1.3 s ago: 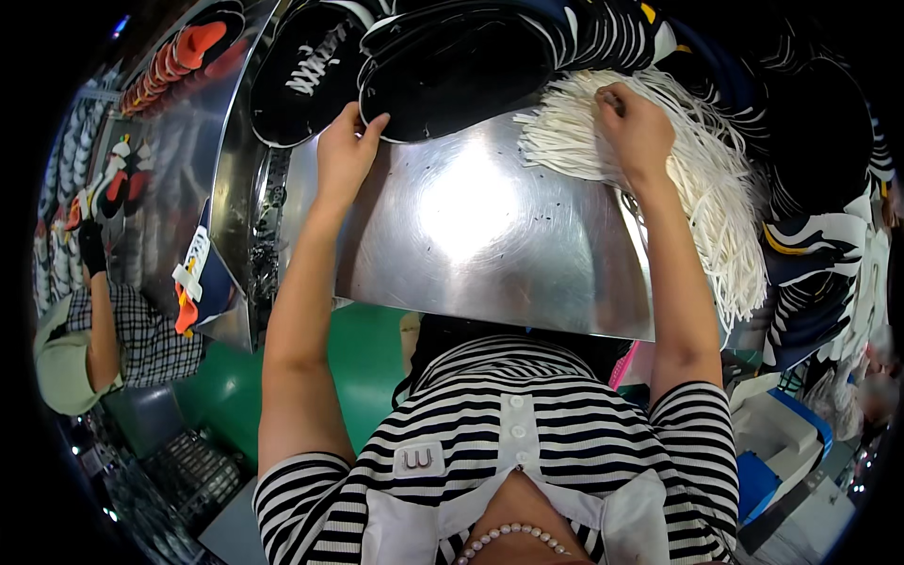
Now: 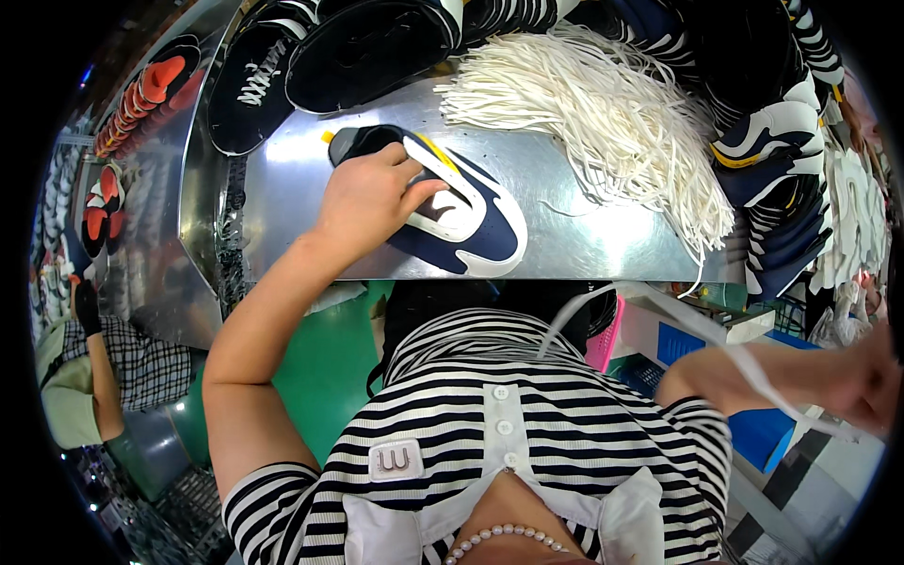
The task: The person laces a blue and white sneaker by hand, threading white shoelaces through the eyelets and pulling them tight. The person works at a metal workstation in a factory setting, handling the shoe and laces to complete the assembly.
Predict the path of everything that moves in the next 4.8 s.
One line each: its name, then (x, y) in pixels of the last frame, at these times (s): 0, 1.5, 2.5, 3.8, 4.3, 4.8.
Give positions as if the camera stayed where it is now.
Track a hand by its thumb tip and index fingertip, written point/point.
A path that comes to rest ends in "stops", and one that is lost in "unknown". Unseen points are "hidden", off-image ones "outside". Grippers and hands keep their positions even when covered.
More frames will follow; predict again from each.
navy, white and yellow sneaker upper: (435, 202) (408, 206) (403, 174) (417, 194) stops
white shoelace: (692, 322) (462, 221) (455, 200) (467, 198) (467, 197) (449, 161)
small metal lacing hook: hidden (491, 204) (484, 225) (506, 162) (504, 220) (462, 199)
left hand: (441, 190)/(419, 177) (460, 218)/(460, 198) (430, 211)/(423, 191) (451, 196)/(437, 193) (448, 193)/(434, 196) (443, 206)/(448, 186)
right hand: (843, 291)/(827, 283) (483, 204)/(487, 201) (451, 246)/(455, 245) (488, 163)/(490, 151) (482, 212)/(488, 213) (465, 209)/(478, 207)

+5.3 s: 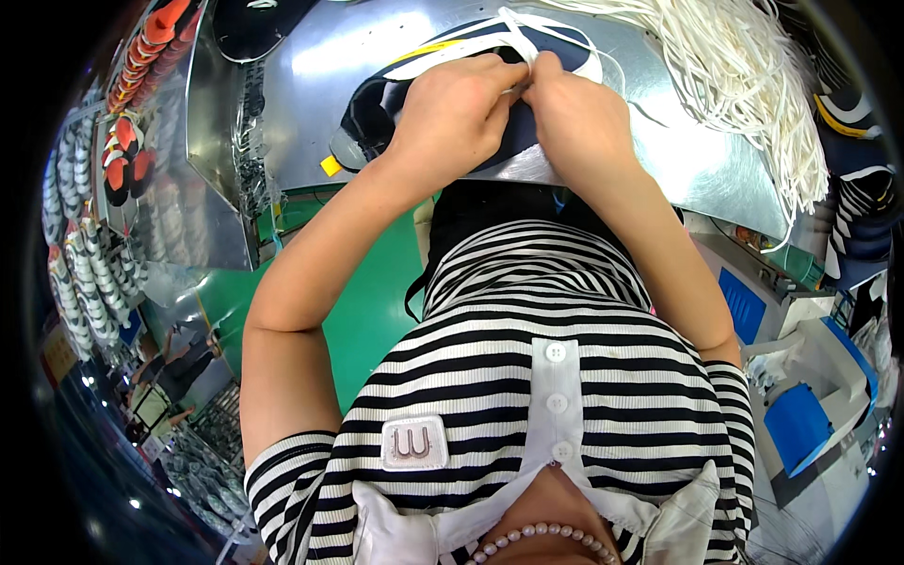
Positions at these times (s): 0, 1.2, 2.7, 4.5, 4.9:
navy, white and yellow sneaker upper: (473, 92) (466, 92) (494, 71) (477, 85) (473, 98)
white shoelace: (523, 40) (524, 119) (560, 83) (547, 95) (503, 54)
small metal lacing hook: hidden (617, 67) (620, 56) (559, 49) (560, 39)
left hand: (509, 98)/(527, 77) (501, 72)/(497, 70) (496, 52)/(487, 21) (524, 74)/(515, 58) (161, 136)/(149, 138)
right hand: (542, 109)/(550, 95) (577, 66)/(595, 59) (568, 55)/(564, 43) (556, 53)/(557, 41) (557, 42)/(567, 32)

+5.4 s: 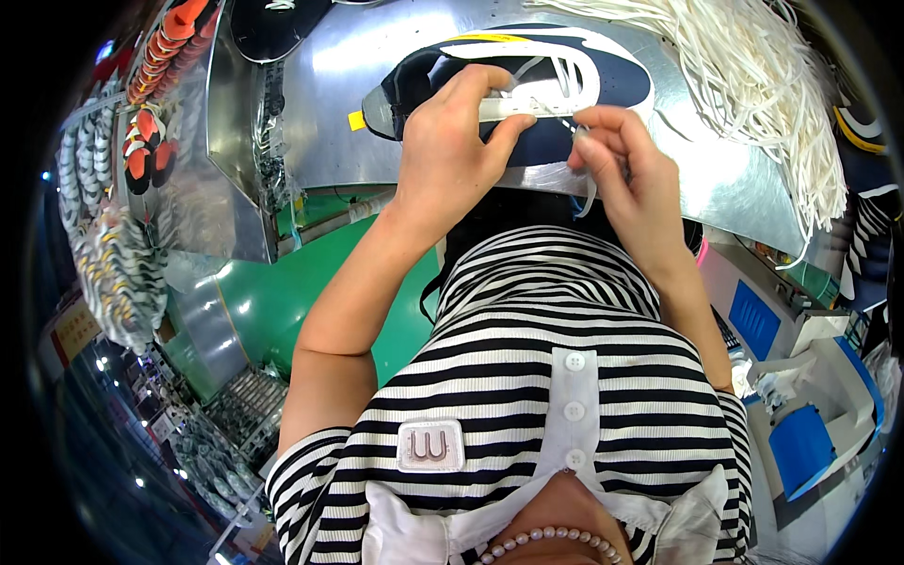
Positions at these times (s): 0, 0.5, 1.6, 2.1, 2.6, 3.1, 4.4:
small metal lacing hook: (579, 133) (568, 115) (563, 115) (567, 118) (583, 118) (584, 120) (598, 126)
left hand: (527, 118)/(505, 88) (527, 121)/(511, 89) (525, 120)/(522, 93) (531, 112)/(521, 80) (542, 99)/(537, 82) (525, 99)/(534, 90) (509, 127)/(510, 100)
right hand: (580, 142)/(579, 123) (573, 130)/(572, 118) (574, 133)/(570, 123) (569, 135)/(566, 122) (593, 134)/(589, 120) (588, 131)/(587, 117) (595, 134)/(606, 132)

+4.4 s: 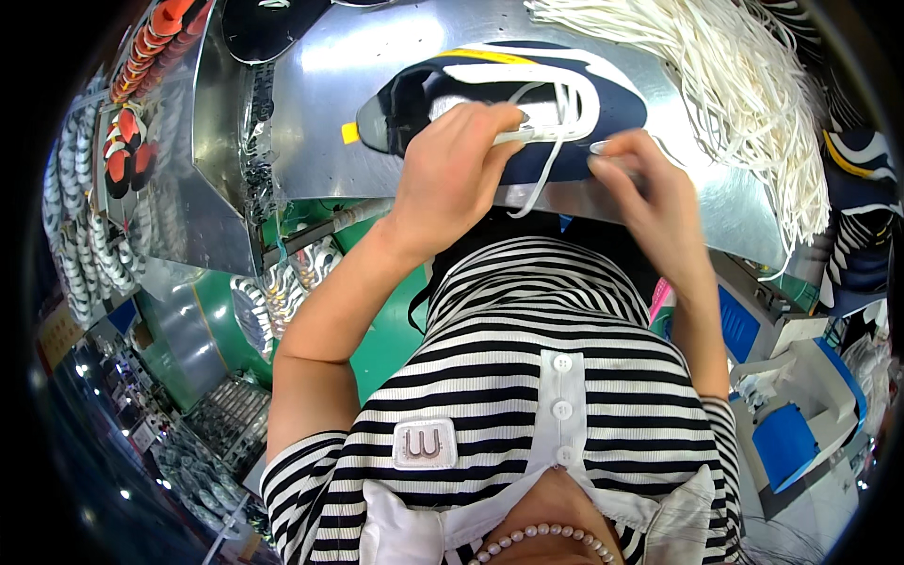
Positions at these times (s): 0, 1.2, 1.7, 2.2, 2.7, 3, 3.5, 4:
navy, white and yellow sneaker upper: (506, 110) (513, 144) (494, 140) (506, 135) (507, 137) (504, 137) (517, 133) (547, 126)
white shoelace: (562, 113) (564, 151) (559, 144) (552, 156) (561, 153) (554, 154) (577, 149) (596, 131)
small metal lacing hook: (602, 150) (617, 107) (583, 113) (553, 118) (577, 133) (569, 128) (630, 128) (629, 176)
left hand: (515, 147)/(521, 122) (536, 173)/(510, 94) (530, 125)/(496, 89) (533, 135)/(506, 95) (527, 130)/(497, 90) (535, 149)/(512, 104) (534, 121)/(513, 79) (563, 167)/(553, 144)
right hand: (598, 158)/(608, 155) (578, 105)/(571, 89) (580, 118)/(581, 103) (545, 128)/(562, 112) (581, 144)/(591, 134) (567, 137)/(579, 128) (607, 126)/(618, 112) (612, 175)/(611, 173)

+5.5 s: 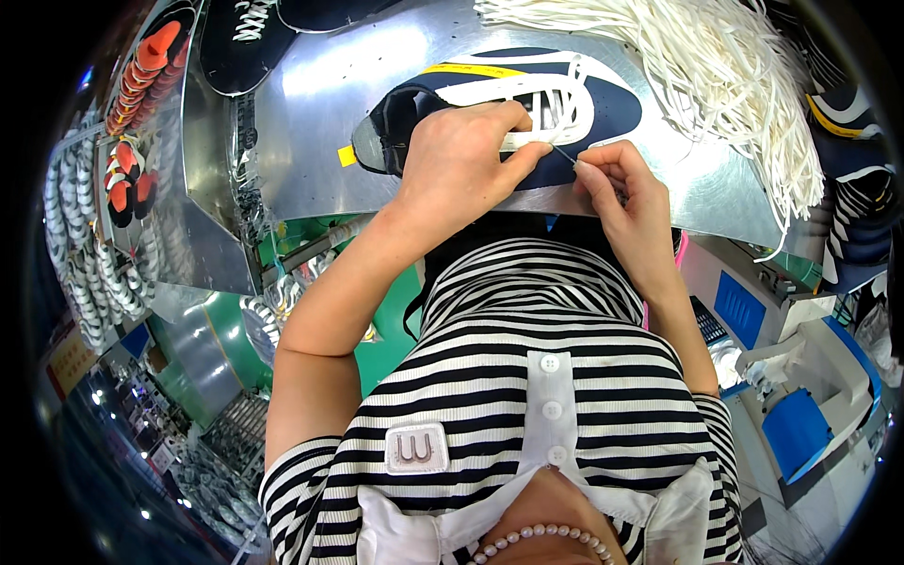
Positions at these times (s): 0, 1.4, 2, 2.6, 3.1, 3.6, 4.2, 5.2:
navy, white and yellow sneaker upper: (501, 119) (503, 139) (473, 144) (470, 142) (481, 134) (474, 132) (489, 132) (508, 107)
white shoelace: (559, 107) (605, 135) (529, 155) (533, 143) (511, 146) (530, 132) (512, 135) (547, 97)
small metal lacing hook: (579, 165) hidden (574, 119) (561, 121) (572, 111) (581, 103) (570, 209) (584, 170)
left hand: (544, 151)/(518, 131) (524, 185)/(517, 173) (483, 100)/(472, 80) (513, 127)/(474, 86) (496, 134)/(480, 89) (507, 130)/(468, 70) (494, 104)/(479, 76) (517, 138)/(514, 118)

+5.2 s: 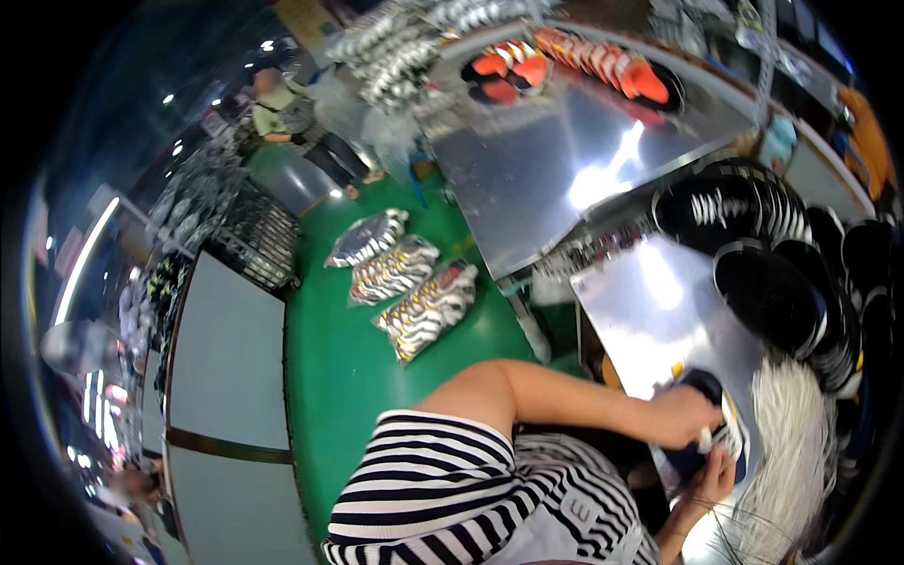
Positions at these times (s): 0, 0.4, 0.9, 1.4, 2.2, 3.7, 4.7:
navy, white and yellow sneaker upper: (706, 421) (684, 432) (693, 410) (691, 411) (671, 423) (721, 268) (710, 233)
white shoelace: (720, 435) (702, 443) (712, 426) (712, 421) (693, 445) (712, 237) (717, 227)
small metal lacing hook: (704, 481) (707, 478) (707, 453) (723, 454) (747, 453) (720, 543) (722, 444)
navy, white and yellow sneaker upper: (812, 537) (812, 537) (812, 537) (812, 537) (812, 537) (812, 537) (682, 406)
left hand: (691, 436)/(702, 428) (680, 451)/(687, 438) (696, 435)/(702, 416) (686, 450)/(699, 439) (621, 417)/(644, 397) (701, 225)/(686, 208) (700, 396)/(653, 386)
right hand: (715, 454)/(713, 454) (699, 460)/(698, 459) (702, 447)/(704, 446) (696, 436)/(693, 442) (744, 454)/(748, 442) (716, 536)/(730, 527) (712, 431)/(714, 426)

